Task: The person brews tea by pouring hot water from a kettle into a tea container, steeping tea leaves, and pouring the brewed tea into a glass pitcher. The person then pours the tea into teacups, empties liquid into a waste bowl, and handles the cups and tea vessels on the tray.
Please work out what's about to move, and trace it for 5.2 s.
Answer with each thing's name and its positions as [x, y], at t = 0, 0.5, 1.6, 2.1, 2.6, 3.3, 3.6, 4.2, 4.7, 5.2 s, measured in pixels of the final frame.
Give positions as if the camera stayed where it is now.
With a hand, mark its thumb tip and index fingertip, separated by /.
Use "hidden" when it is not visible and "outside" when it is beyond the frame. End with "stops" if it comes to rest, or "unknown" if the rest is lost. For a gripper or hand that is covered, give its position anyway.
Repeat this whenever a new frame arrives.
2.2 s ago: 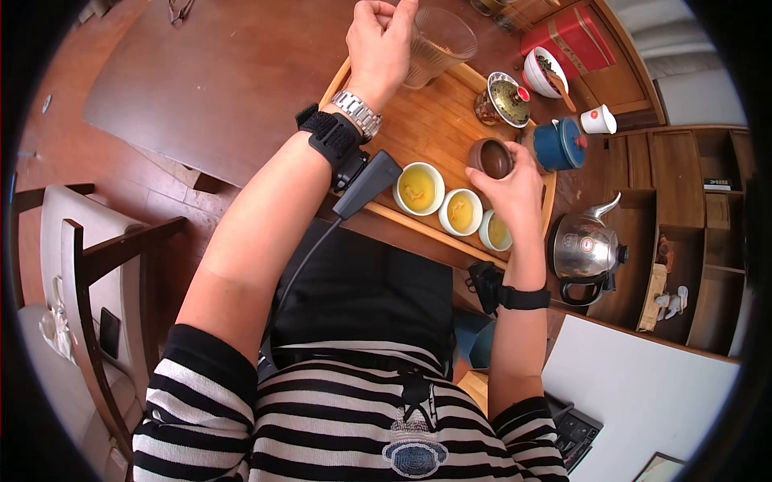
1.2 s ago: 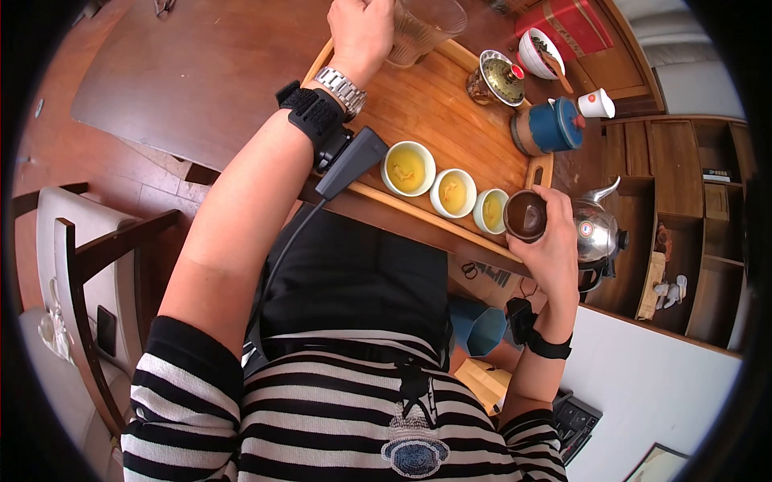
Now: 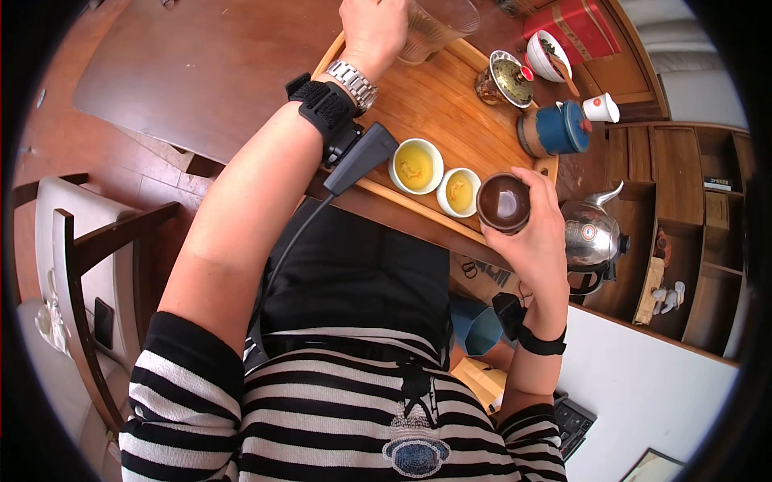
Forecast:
small brown clay cup: [503, 202] [485, 196] [520, 214] [526, 178] [489, 150] stops
right hand: [493, 223]/[516, 171] [498, 218]/[489, 166] [530, 225]/[522, 192] [505, 192]/[540, 154] [471, 161]/[502, 136] [565, 206]/[556, 195] [560, 214]/[545, 212] [554, 209]/[531, 221] [552, 209]/[532, 216] [549, 208]/[535, 223]

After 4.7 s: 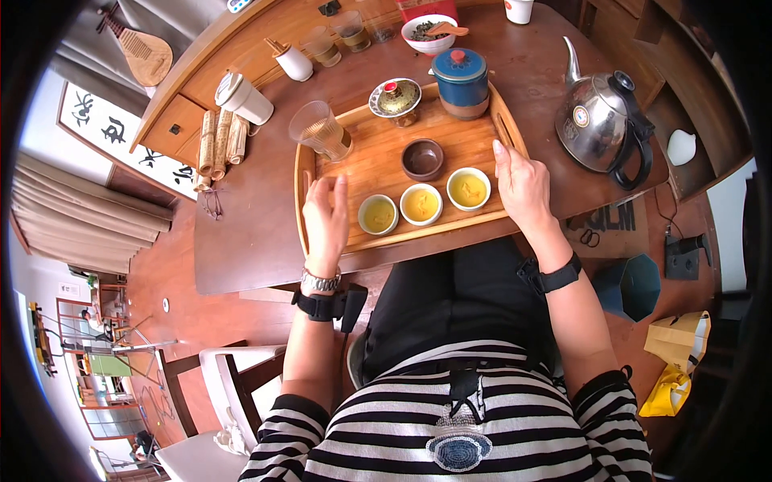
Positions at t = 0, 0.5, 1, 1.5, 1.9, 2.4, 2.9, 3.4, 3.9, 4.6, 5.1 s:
small brown clay cup: [422, 159] [430, 153] [406, 156] [403, 164] stops
pale green teacup: [468, 189] [468, 189] [468, 189] [468, 189] [468, 189] [468, 189] [464, 189] [457, 174] [407, 143] [373, 162] [435, 184]
left hand: [342, 178]/[342, 187] [446, 165]/[417, 135] [427, 168]/[396, 144] [437, 196]/[409, 178] [457, 209]/[436, 191] [273, 125]/[277, 138] [280, 133]/[285, 141] stops
right hand: [494, 146]/[500, 164] [493, 147]/[505, 168] [493, 148]/[505, 168] [493, 146]/[504, 167] [495, 145]/[498, 160] [491, 147]/[502, 165] [463, 210]/[471, 158] [461, 190]/[467, 153] [423, 154]/[416, 114] [419, 149]/[377, 141] [455, 190]/[463, 144]

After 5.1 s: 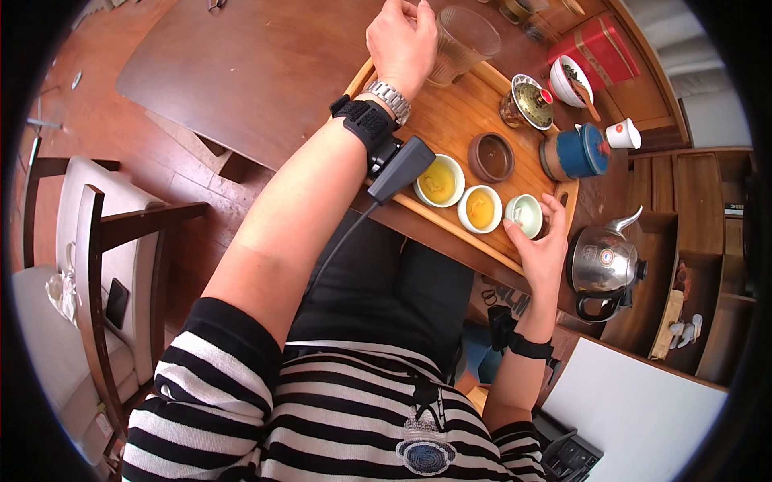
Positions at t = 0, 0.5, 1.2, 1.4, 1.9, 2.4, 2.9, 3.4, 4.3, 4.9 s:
pale green teacup: [480, 208] [480, 208] [500, 203] [522, 179] [524, 154] [528, 168] [487, 205] [482, 210] stops
blue lid with red knob: [596, 149] [596, 149] [596, 149] [596, 149] [596, 149] [596, 149] [596, 149] [596, 149] [604, 144] [538, 189]
right hand: [508, 221]/[543, 196] [471, 227]/[518, 193] [483, 213]/[519, 184] [506, 185]/[536, 162] [524, 168]/[532, 128] [513, 182]/[539, 143] [474, 217]/[510, 178] [466, 221]/[503, 185] [609, 138]/[610, 141] [543, 179]/[543, 179]

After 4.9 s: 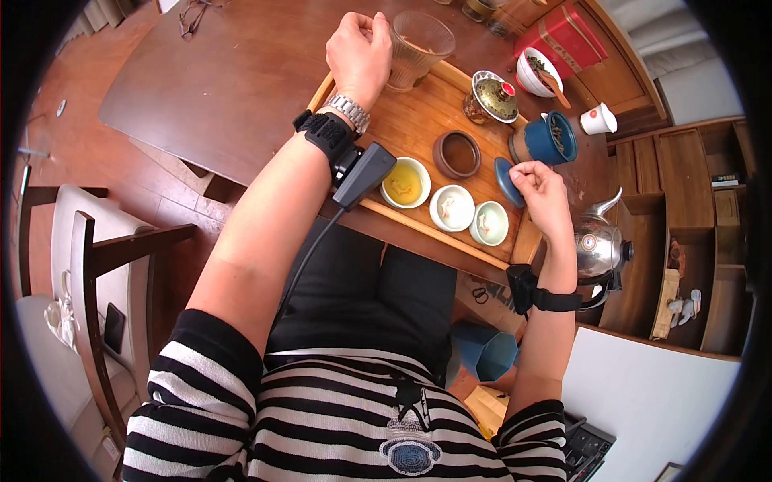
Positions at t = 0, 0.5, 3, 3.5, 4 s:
small brown clay cup: [457, 154] [457, 154] [582, 133] [569, 134] [465, 148]
right hand: [513, 171]/[514, 171] [502, 186]/[509, 182] [588, 153]/[588, 106] [550, 141]/[569, 116] [447, 164]/[477, 130]

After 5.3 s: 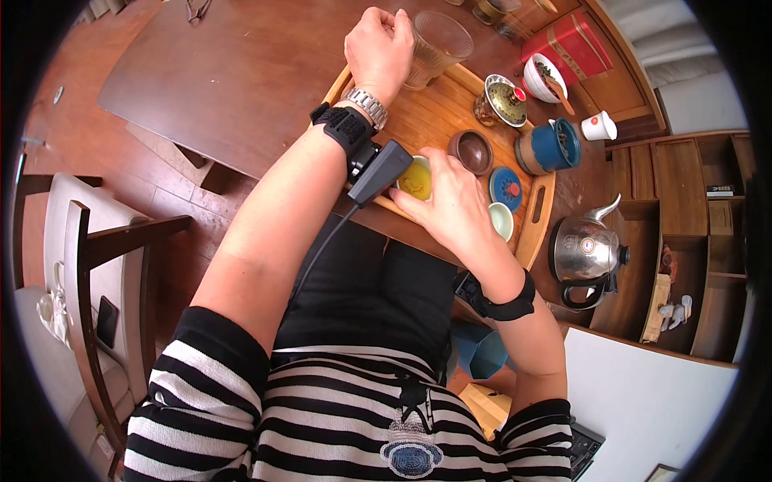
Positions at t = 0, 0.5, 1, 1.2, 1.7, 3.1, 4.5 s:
pale green teacup: [417, 180] [497, 163] [596, 149] [589, 147] [589, 137] [420, 179] [423, 180]
right hand: [399, 194]/[427, 158] [480, 175]/[504, 142] [583, 154]/[598, 132] [585, 160]/[595, 129] [587, 152]/[592, 121] [403, 194]/[443, 160] [520, 190]/[527, 183]

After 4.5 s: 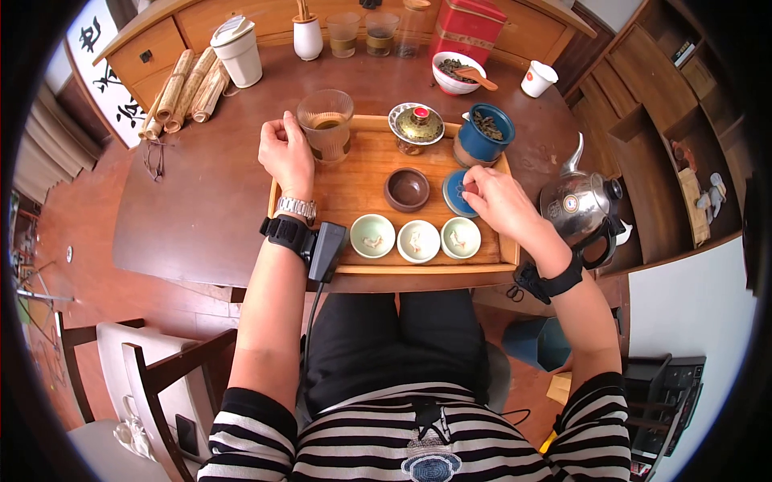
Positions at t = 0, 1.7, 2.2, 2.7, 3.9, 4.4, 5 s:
blue lid with red knob: [462, 193] [490, 121] stops
left hand: [288, 111]/[290, 127] [288, 111]/[291, 128] [288, 111]/[290, 127] [287, 111]/[289, 127] [280, 110]/[285, 125] [281, 111]/[286, 127] [305, 92]/[302, 107]
right hand: [468, 195]/[472, 185] [491, 115]/[498, 111] [483, 117]/[493, 103] [502, 182]/[515, 162] [507, 198]/[509, 189] [507, 199]/[508, 189] [499, 205]/[507, 191]

